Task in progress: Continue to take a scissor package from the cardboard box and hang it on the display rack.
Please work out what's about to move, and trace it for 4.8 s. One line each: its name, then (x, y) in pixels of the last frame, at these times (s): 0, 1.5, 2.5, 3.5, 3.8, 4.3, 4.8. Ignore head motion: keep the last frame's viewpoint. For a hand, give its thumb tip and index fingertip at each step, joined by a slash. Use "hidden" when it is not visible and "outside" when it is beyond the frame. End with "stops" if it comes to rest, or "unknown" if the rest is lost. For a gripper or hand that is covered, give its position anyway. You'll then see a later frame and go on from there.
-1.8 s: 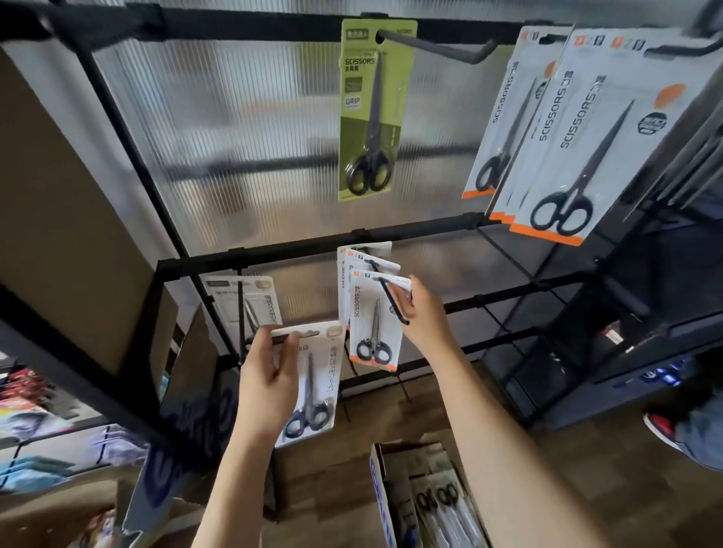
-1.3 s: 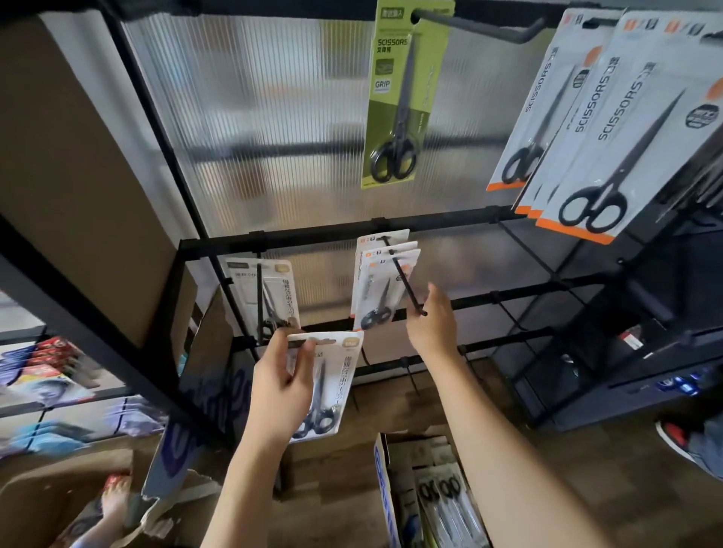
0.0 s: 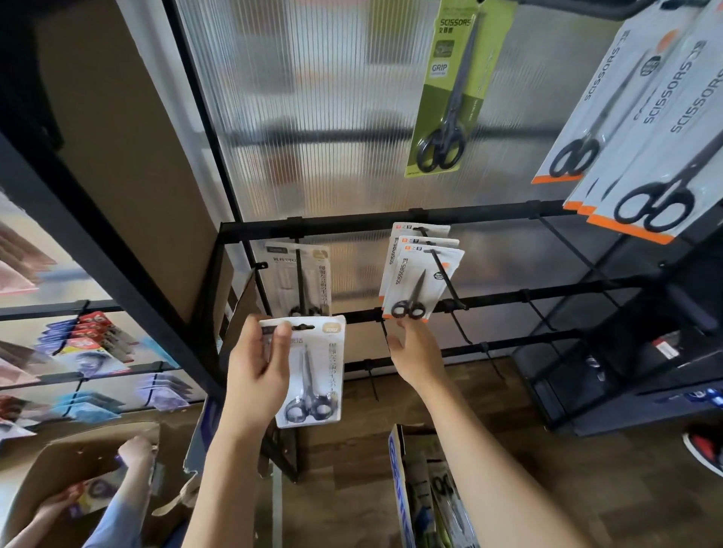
white and beige scissors package: (307, 371) (288, 297) stops
left hand: (287, 321)/(284, 341) (466, 459)/(458, 426) (492, 498)/(492, 460) outside/(520, 512) (481, 519)/(489, 485) (437, 503)/(447, 479) (443, 527)/(442, 515)
right hand: (390, 331)/(392, 315) (523, 462)/(530, 441) outside outside outside/(547, 531) (502, 545)/(500, 517) outside/(490, 523)

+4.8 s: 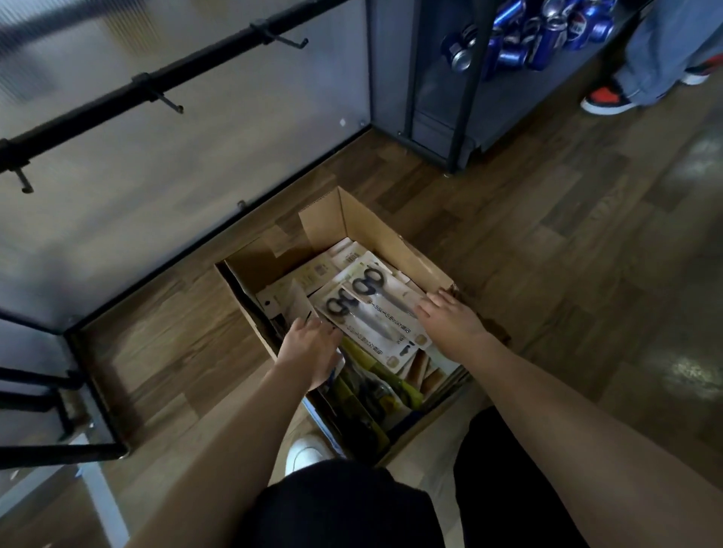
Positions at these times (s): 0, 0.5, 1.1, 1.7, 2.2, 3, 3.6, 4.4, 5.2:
white and orange scissors package: (299, 305) (299, 305) (288, 290) (259, 231) hidden hidden hidden hidden hidden
white and beige scissors package: (386, 295) (386, 295) (384, 285) (373, 220) outside hidden hidden outside outside
left hand: (344, 346)/(339, 333) (348, 353)/(344, 331) (301, 331)/(305, 317) (193, 231)/(228, 155) unknown
right hand: (429, 330)/(413, 297) (423, 333)/(412, 308) (432, 325)/(418, 295) (406, 218)/(391, 206) unknown

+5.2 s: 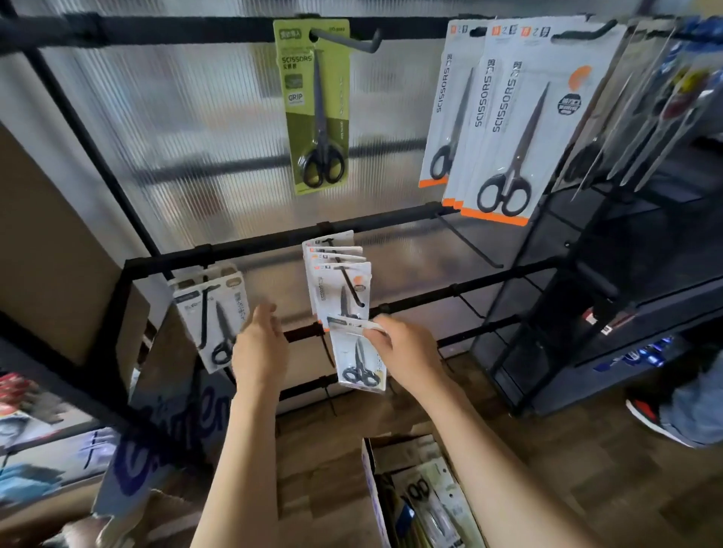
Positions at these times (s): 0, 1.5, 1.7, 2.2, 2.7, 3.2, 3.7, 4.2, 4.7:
white and beige scissors package: (358, 354) (220, 381) (221, 381) (229, 355) (214, 340) (228, 343) stops
left hand: (270, 319)/(270, 303) (198, 418)/(196, 416) (199, 414)/(195, 417) (197, 406)/(190, 396) (223, 390)/(216, 382) (375, 425)/(375, 410) (464, 505)/(455, 475) outside/(465, 510) (457, 528)/(455, 487)
right hand: (367, 328)/(376, 334) (217, 338)/(238, 348) (219, 333)/(238, 349) (219, 316)/(236, 328) (235, 301)/(247, 295) (407, 411)/(413, 381) outside/(535, 517) outside/(562, 539) outside/(536, 519)

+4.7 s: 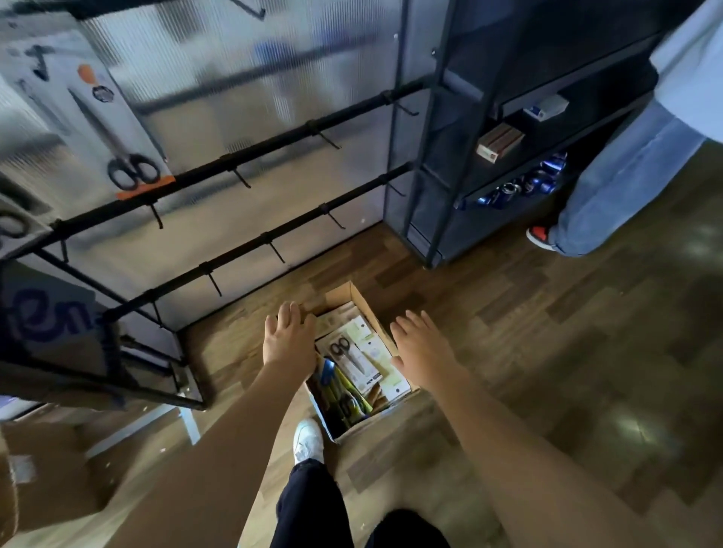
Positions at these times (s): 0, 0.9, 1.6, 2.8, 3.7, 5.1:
blue-topped package of pink scissors: (327, 373) (327, 373) (329, 371) (306, 300) (48, 348) outside
white and beige scissors package: (352, 360) (352, 360) (352, 360) (356, 311) (279, 287) outside
left hand: (314, 343)/(311, 311) (319, 362)/(321, 340) (325, 372)/(334, 354) (292, 311)/(281, 303) outside/(12, 356) outside
right hand: (388, 354)/(389, 317) (363, 358)/(367, 349) (364, 379)/(381, 377) (400, 305)/(394, 307) (277, 285)/(259, 248) outside

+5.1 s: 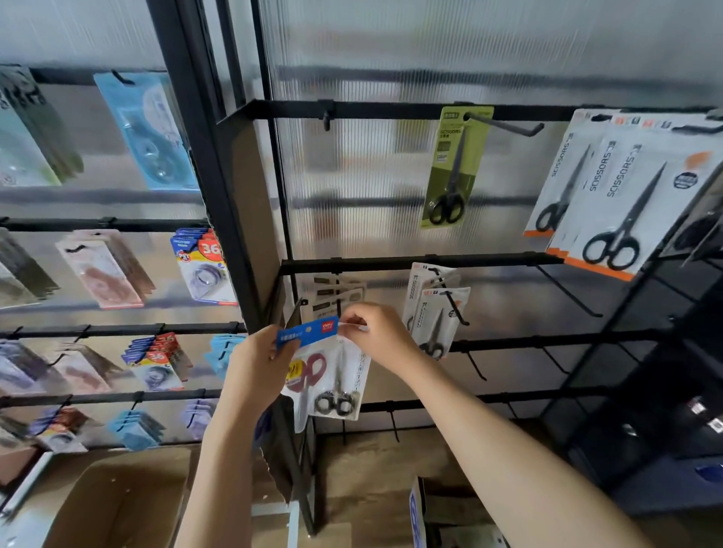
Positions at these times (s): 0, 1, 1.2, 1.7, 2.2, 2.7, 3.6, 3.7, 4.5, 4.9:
blue-topped package of pink scissors: (306, 367) (313, 367) (319, 364) (355, 355) (515, 378) (671, 333) outside outside outside outside
white and beige scissors package: (341, 375) (343, 336) (343, 340) (337, 336) stops
left hand: (293, 337)/(287, 346) (302, 336)/(297, 341) (304, 335)/(300, 340) (345, 329)/(340, 333) (514, 344)/(507, 346) (673, 298)/(661, 303) outside outside outside outside
right hand: (337, 328)/(337, 323) (339, 306)/(339, 300) (353, 309)/(355, 310) (383, 330)/(386, 322) (550, 368)/(559, 359) (711, 333)/(713, 317) outside outside outside outside

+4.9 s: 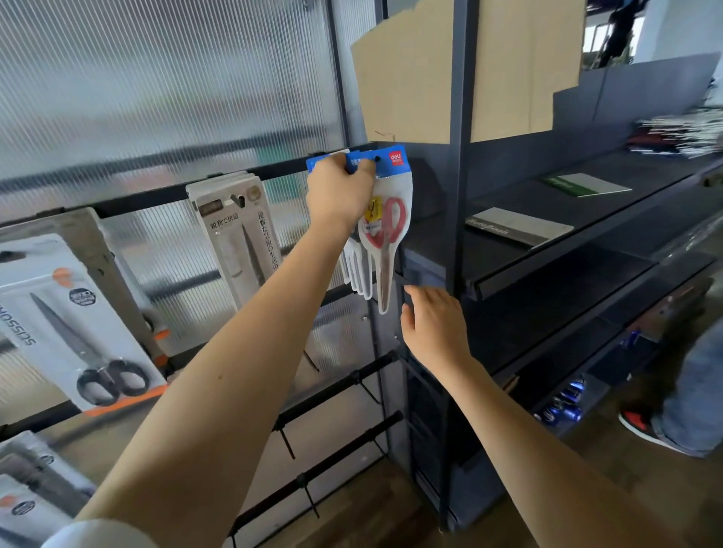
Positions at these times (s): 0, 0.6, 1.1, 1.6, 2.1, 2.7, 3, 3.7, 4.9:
blue-topped package of pink scissors: (384, 218) (373, 232) (373, 232) (373, 232) (373, 232) (373, 232) hidden hidden hidden
left hand: (364, 161)/(361, 180) (339, 213)/(340, 225) (311, 428)/(309, 425) outside outside outside outside outside outside
right hand: (406, 310)/(409, 293) (390, 335)/(397, 319) (349, 449)/(358, 425) outside/(293, 539) outside outside outside outside outside

